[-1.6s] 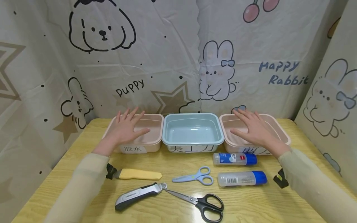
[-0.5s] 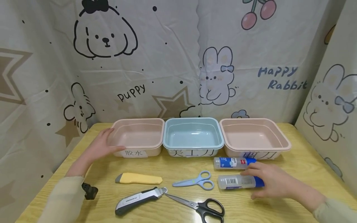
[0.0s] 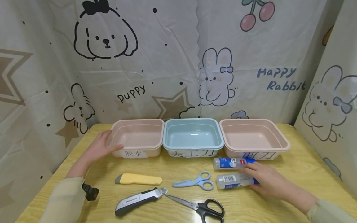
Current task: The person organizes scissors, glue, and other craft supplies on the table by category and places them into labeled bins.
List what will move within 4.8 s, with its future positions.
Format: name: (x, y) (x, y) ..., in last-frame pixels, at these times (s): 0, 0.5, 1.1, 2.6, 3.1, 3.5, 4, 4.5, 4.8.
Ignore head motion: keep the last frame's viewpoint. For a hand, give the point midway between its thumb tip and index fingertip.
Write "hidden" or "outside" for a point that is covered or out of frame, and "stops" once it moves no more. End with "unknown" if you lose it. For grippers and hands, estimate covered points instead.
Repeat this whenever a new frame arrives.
clear glue bottle with blue cap: (239, 181) (215, 161) (174, 141) (139, 143) stops
right hand: (240, 177) (219, 159) (181, 140) (144, 140) (149, 137) (168, 144) (199, 157) (228, 162) (231, 163)

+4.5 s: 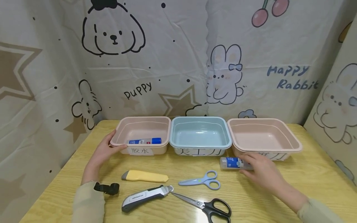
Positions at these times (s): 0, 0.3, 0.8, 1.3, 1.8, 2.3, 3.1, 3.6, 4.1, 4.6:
clear glue bottle with blue cap: (241, 164) (241, 163) (237, 168) (226, 165) (203, 158) (188, 152) (168, 138) (156, 133) (147, 134) (147, 131)
right hand: (235, 161) (239, 163) (234, 166) (222, 162) (200, 156) (187, 151) (166, 137) (154, 133) (147, 132) (145, 129)

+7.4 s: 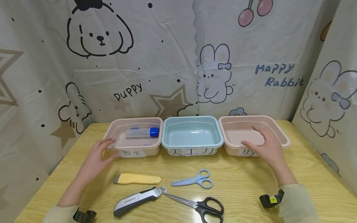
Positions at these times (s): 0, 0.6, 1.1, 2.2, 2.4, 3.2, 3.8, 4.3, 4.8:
yellow utility knife: (137, 179) (137, 179) (139, 179) (167, 140) (175, 133) (191, 131) (190, 141) stops
left hand: (119, 147) (129, 164) (135, 177) (161, 140) (166, 135) (184, 133) (183, 134) (174, 140) (147, 169)
right hand: (245, 133) (261, 132) (273, 136) stops

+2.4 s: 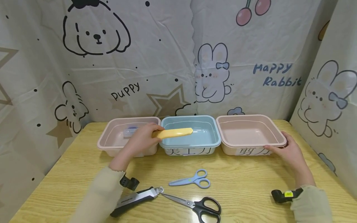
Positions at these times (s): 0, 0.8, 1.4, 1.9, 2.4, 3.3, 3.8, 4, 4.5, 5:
yellow utility knife: (172, 133) (188, 131) (188, 141) stops
black and silver utility knife: (136, 199) (136, 199) (136, 199) (136, 199) (136, 199) (138, 199) (141, 183) (145, 179) (164, 158) (181, 136)
left hand: (164, 134) (182, 132) (181, 134) (171, 140) (145, 169) (138, 197) (141, 183) (145, 176) (163, 156) (178, 137)

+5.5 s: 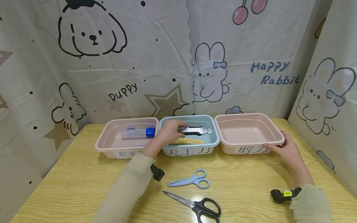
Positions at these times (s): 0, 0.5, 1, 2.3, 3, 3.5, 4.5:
black-handled scissors: (195, 205) (195, 205) (195, 205) (195, 205) (195, 205) (196, 204) (220, 158)
left hand: (187, 130) (186, 132) (186, 133) (186, 187) (178, 197) (180, 193) (205, 153)

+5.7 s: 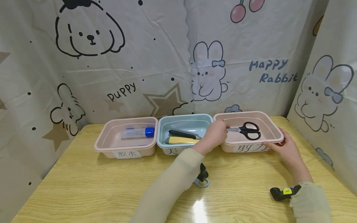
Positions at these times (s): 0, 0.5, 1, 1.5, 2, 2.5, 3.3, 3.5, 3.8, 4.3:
black-handled scissors: (240, 130) (245, 134) (246, 138) stops
small light blue scissors: (201, 183) (201, 183) (201, 183) (201, 183) (201, 183) (201, 183) (191, 180) (191, 180) (192, 183) (197, 183)
left hand: (226, 130) (230, 134) (234, 132) (235, 142) (220, 156) (204, 164) (184, 182) (182, 182) (182, 183) (189, 179)

